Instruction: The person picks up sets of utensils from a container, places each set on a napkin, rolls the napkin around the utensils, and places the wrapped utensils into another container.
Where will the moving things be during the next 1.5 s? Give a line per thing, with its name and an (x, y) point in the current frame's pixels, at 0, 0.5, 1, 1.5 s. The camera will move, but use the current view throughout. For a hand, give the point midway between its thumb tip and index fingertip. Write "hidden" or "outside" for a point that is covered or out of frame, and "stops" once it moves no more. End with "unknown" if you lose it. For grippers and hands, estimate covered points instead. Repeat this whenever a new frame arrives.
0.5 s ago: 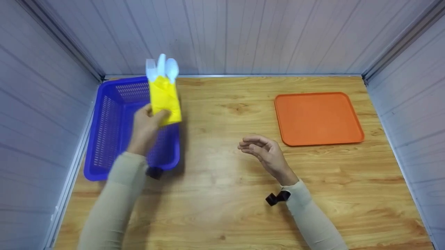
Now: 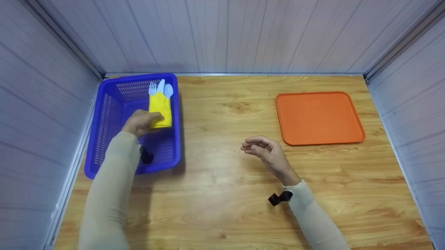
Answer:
yellow napkin-wrapped utensil set: (161, 106) (163, 117) stops
left hand: (159, 117) (158, 126) (158, 126) (158, 122)

